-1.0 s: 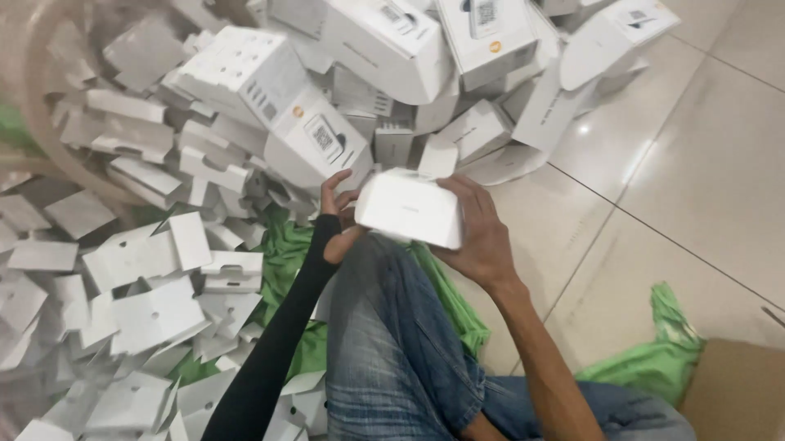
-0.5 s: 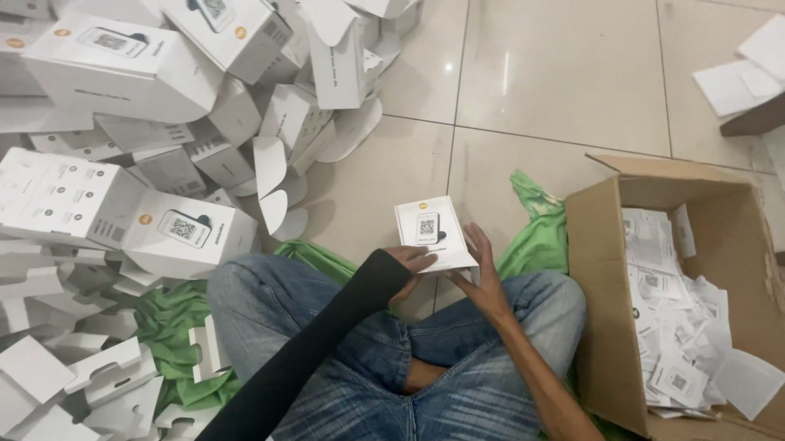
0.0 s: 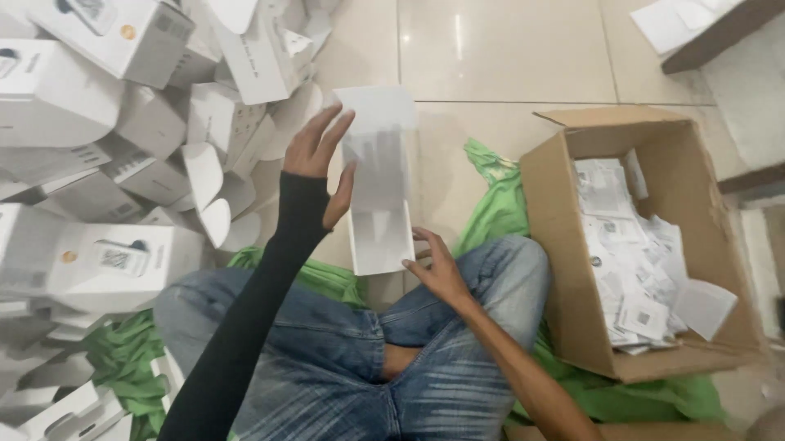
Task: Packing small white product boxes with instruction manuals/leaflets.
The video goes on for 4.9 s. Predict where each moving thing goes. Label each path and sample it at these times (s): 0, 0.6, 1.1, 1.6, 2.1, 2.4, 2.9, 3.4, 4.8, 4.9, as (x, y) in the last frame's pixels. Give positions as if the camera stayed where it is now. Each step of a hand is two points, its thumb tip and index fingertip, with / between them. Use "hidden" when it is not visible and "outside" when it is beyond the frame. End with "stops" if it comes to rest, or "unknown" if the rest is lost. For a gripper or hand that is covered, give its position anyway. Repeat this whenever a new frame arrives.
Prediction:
white product box with hinged lid: (379, 220) (362, 206) stops
bunch of white instruction leaflets: hidden hidden hidden (685, 178) (654, 196) (665, 155) (495, 219) (389, 229) (226, 327) (226, 327)
left hand: (352, 169)/(350, 115) (599, 209)/(637, 186) (577, 200)/(605, 175) (639, 169)/(637, 159) (635, 165)/(631, 176) (636, 157)/(633, 146) (463, 215)/(464, 205) (387, 238)/(377, 210) outside/(111, 429) outside/(70, 440)
right hand: (407, 261)/(417, 226) (644, 223)/(647, 212) (620, 200)/(616, 187) (731, 208)/(736, 193) (665, 179)/(672, 168) (611, 222)/(612, 207) (505, 229)/(512, 197) (407, 231)/(411, 208) outside outside

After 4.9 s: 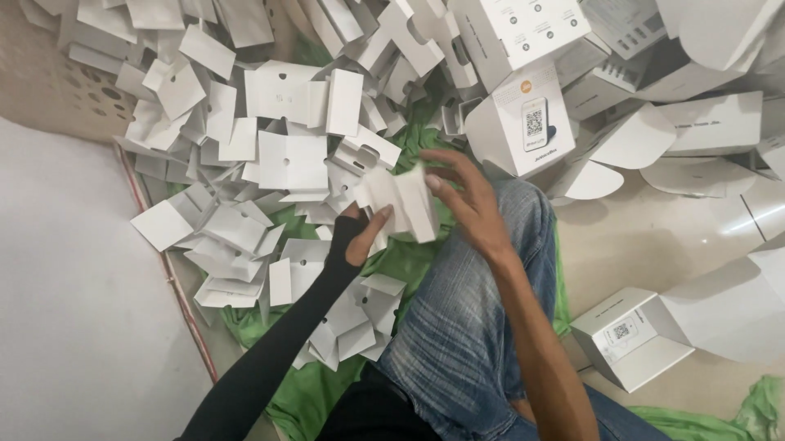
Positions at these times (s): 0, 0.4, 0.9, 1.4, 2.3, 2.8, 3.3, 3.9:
white slotted cardboard insert: (399, 205) (604, 311) (679, 372) (668, 346) (584, 367) (584, 367) hidden hidden
white cardboard insert with round hole: hidden hidden hidden hidden (289, 273) (356, 229) (626, 365) (711, 404)
left hand: (386, 210)/(387, 198) (573, 292)/(580, 231) (666, 351)/(679, 342) (639, 340)/(651, 329) (279, 258)/(275, 273) (315, 248)/(306, 203) (584, 354)/(623, 292) (682, 383)/(727, 360)
right hand: (431, 184)/(426, 153) (613, 320)/(634, 292) (696, 391)/(709, 375) (680, 353)/(683, 341) (301, 275)/(287, 253) (357, 265)/(332, 260) (637, 414)/(696, 350) outside/(763, 416)

